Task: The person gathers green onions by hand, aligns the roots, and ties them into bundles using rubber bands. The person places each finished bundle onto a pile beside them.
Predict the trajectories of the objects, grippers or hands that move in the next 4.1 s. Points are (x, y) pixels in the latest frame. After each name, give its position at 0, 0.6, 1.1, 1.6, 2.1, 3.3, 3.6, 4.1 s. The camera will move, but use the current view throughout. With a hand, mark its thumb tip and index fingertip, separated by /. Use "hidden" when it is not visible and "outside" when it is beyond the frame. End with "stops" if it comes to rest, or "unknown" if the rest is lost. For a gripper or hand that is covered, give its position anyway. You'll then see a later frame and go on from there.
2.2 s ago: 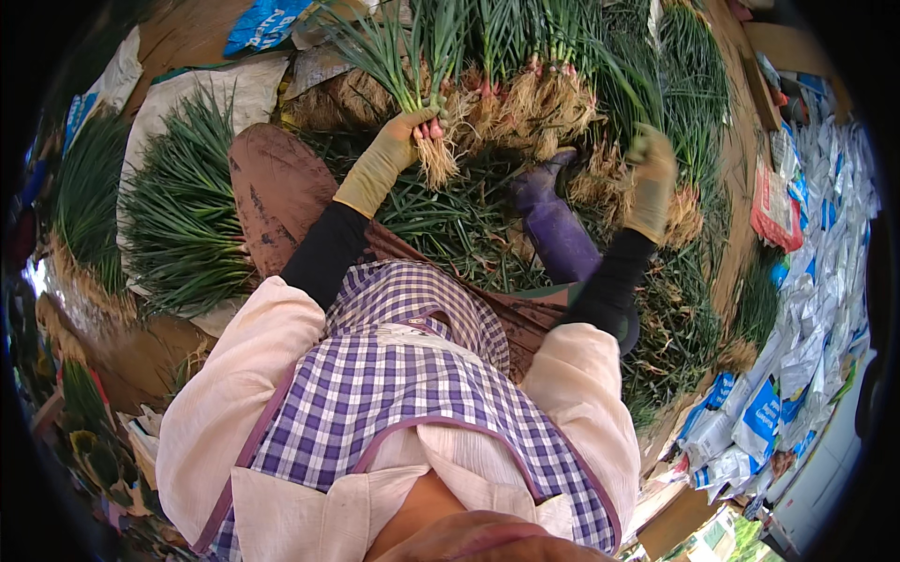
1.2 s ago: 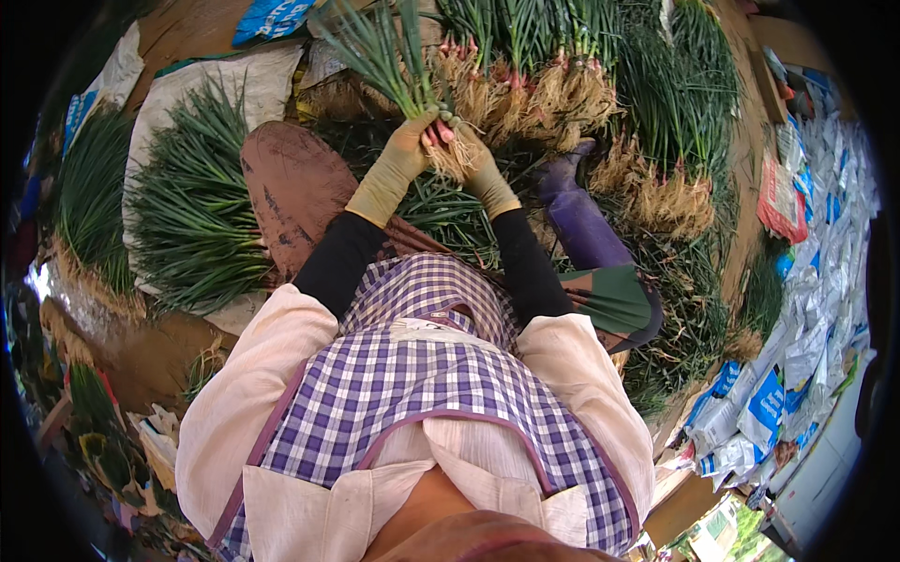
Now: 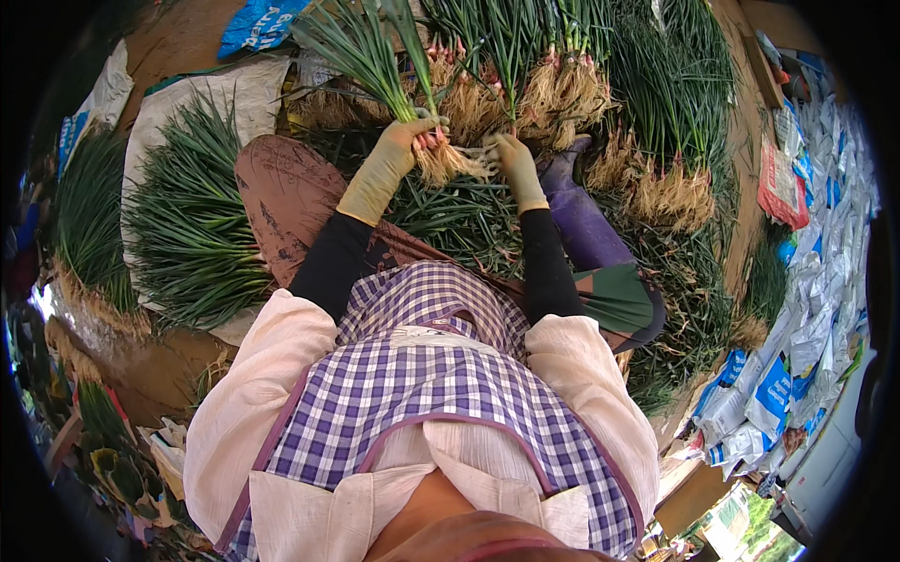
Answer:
bunch of green onions: (394, 96) (414, 104) (427, 102) (415, 89) (371, 76) (409, 90) (422, 103) (431, 102)
left hand: (434, 117)/(443, 118) (426, 142)/(436, 137) (457, 150)/(457, 154) (415, 138)/(425, 142) (388, 106)/(400, 95) (441, 116)/(453, 119) (445, 137)/(447, 149) (441, 151)/(453, 151)
right hand: (491, 136)/(483, 140) (457, 182)/(455, 181) (473, 126)/(479, 122) (469, 130)/(462, 132) (555, 46)/(579, 32) (484, 132)/(495, 132) (456, 118)/(458, 124) (453, 167)/(454, 163)

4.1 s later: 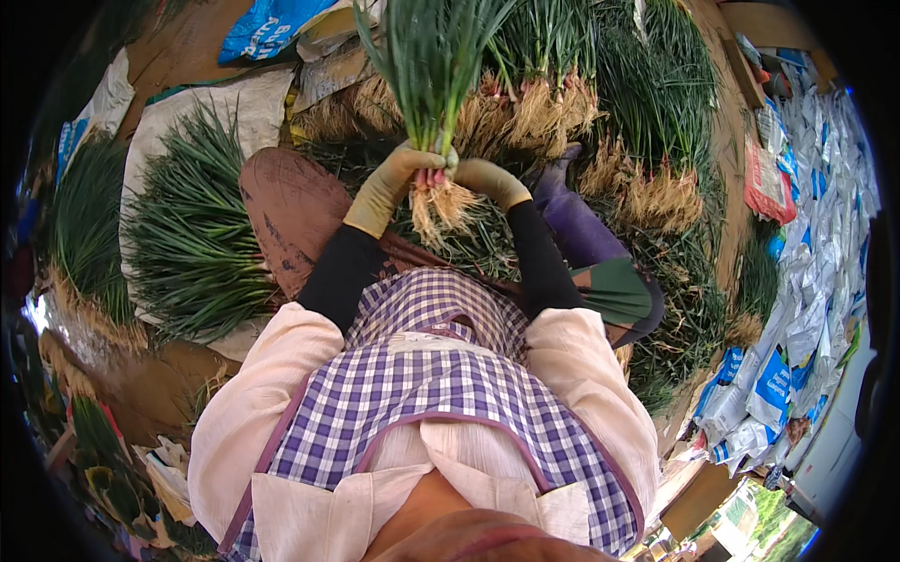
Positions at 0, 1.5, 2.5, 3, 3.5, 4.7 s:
bunch of green onions: (430, 110) (416, 97) (404, 94) (429, 109) (404, 98) (421, 113)
left hand: (440, 156)/(451, 156) (428, 134)/(437, 136) (427, 127)/(443, 122) (440, 149)/(450, 146) (413, 129)/(434, 119) (434, 146)/(440, 154)
right hand: (449, 175)/(449, 171) (504, 113)/(516, 109) (513, 133)/(505, 127) (478, 126)/(475, 123) (441, 160)/(440, 147) (488, 155)/(494, 153)

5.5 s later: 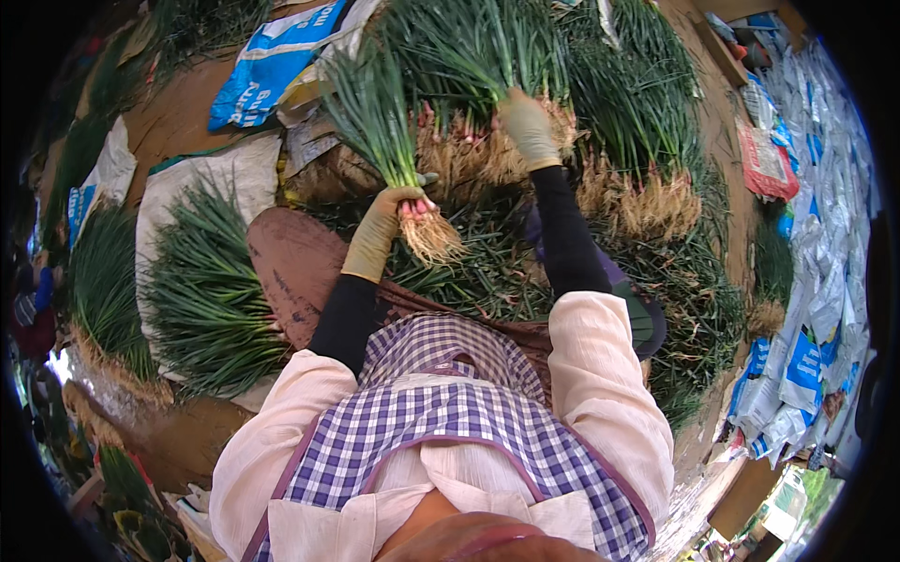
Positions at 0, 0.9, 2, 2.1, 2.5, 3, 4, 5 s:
bunch of green onions: (394, 152) (403, 143) (387, 150) (383, 152) (399, 155) (385, 152) (408, 160) (417, 163)
left hand: (414, 190)/(426, 181) (421, 174)/(435, 163) (407, 176)/(417, 163) (409, 178)/(421, 166) (415, 186)/(437, 178) (399, 187)/(419, 163) (419, 202)/(431, 181) (434, 212)/(436, 222)
right hand: (503, 103)/(507, 96) (522, 119)/(526, 121) (496, 126)/(508, 127) (487, 129)/(496, 131) (510, 126)/(519, 125) (689, 119)/(679, 113) (437, 198)/(441, 192) (441, 181)/(455, 169)

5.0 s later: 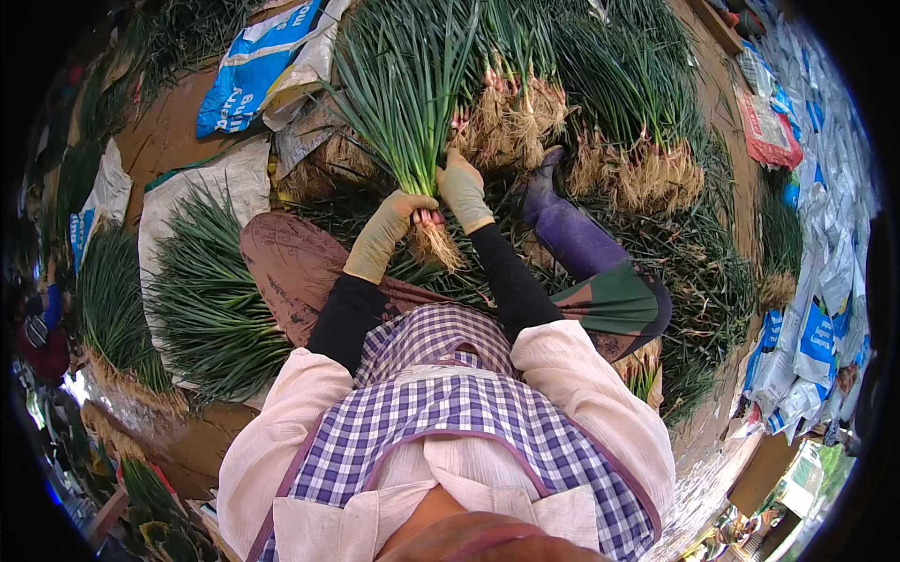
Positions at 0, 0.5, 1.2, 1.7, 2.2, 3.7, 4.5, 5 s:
bunch of green onions: (411, 152) (427, 154) (422, 156) (400, 144) (417, 148) (384, 147) (397, 150) (385, 152)
left hand: (431, 200)/(434, 210) (443, 195)/(454, 193) (443, 204)/(454, 195) (409, 186)/(435, 162) (430, 181)/(448, 175) (411, 178)/(426, 168) (422, 184)/(432, 194) (398, 188)/(416, 178)
right hand: (437, 168)/(451, 155) (463, 167)/(459, 166) (457, 164)/(448, 165) (511, 154)/(515, 152) (460, 205)/(458, 190) (448, 133)/(464, 125) (435, 156)/(426, 157) (433, 145)/(422, 150)

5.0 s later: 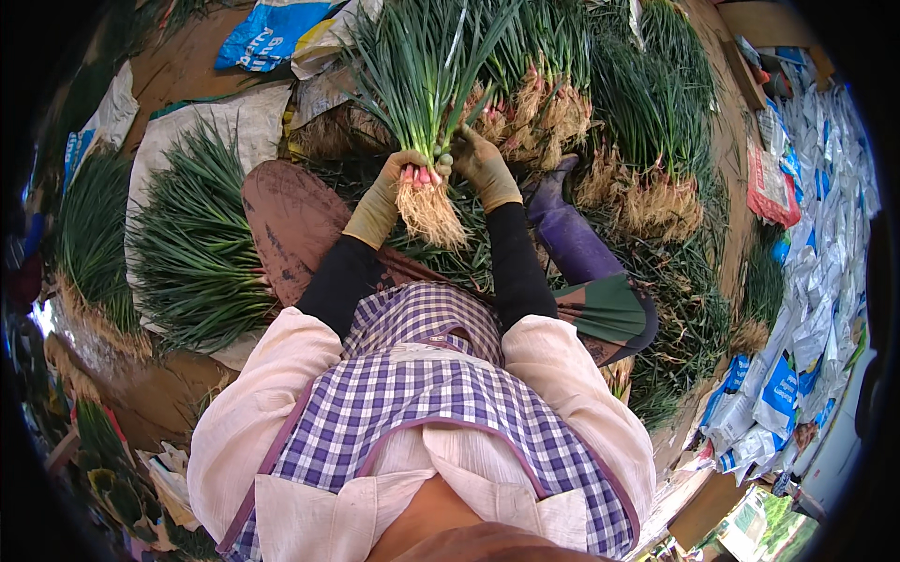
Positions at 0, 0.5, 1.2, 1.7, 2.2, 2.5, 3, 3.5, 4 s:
bunch of green onions: (418, 121) (409, 118) (427, 109) (421, 109) (436, 121) (434, 125) (436, 130) (445, 124) (441, 132)
left hand: (423, 159)/(442, 154) (403, 153)/(423, 143) (440, 146)/(461, 141) (429, 139)/(457, 127) (445, 154)/(461, 159) (442, 162)/(464, 160) (437, 172)/(465, 163) (438, 148)/(450, 151) (442, 150)/(460, 157)
right hand: (463, 126)/(451, 129) (452, 179)/(448, 174) (468, 156)/(468, 152) (541, 98)/(553, 90) (486, 194)/(490, 190) (468, 129)/(462, 126) (468, 127)/(456, 133) (552, 125)/(548, 112) (468, 181)/(465, 175)

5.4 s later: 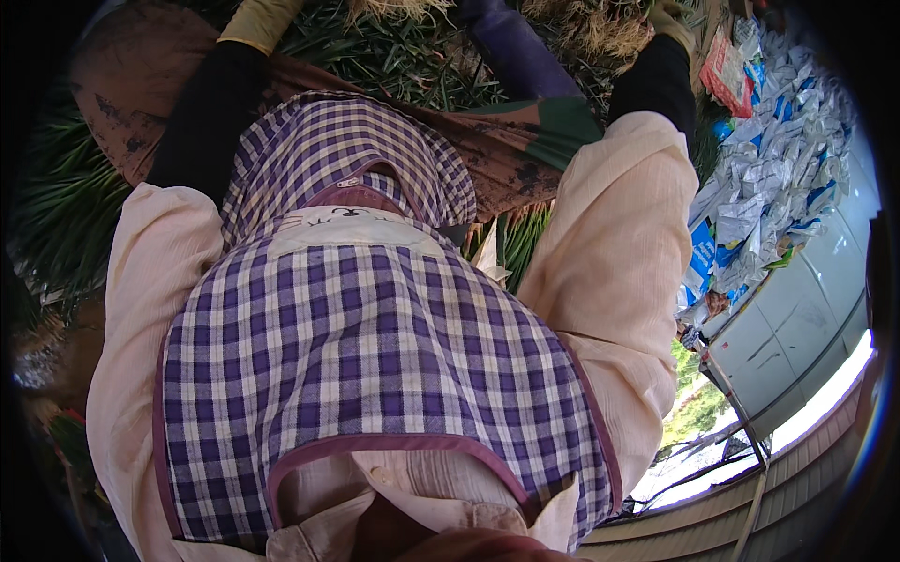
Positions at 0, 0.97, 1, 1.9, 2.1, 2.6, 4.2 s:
bunch of green onions: (394, 7) outside outside outside outside outside hidden
right hand: (677, 6)/(684, 2) outside outside outside outside outside (389, 8)/outside

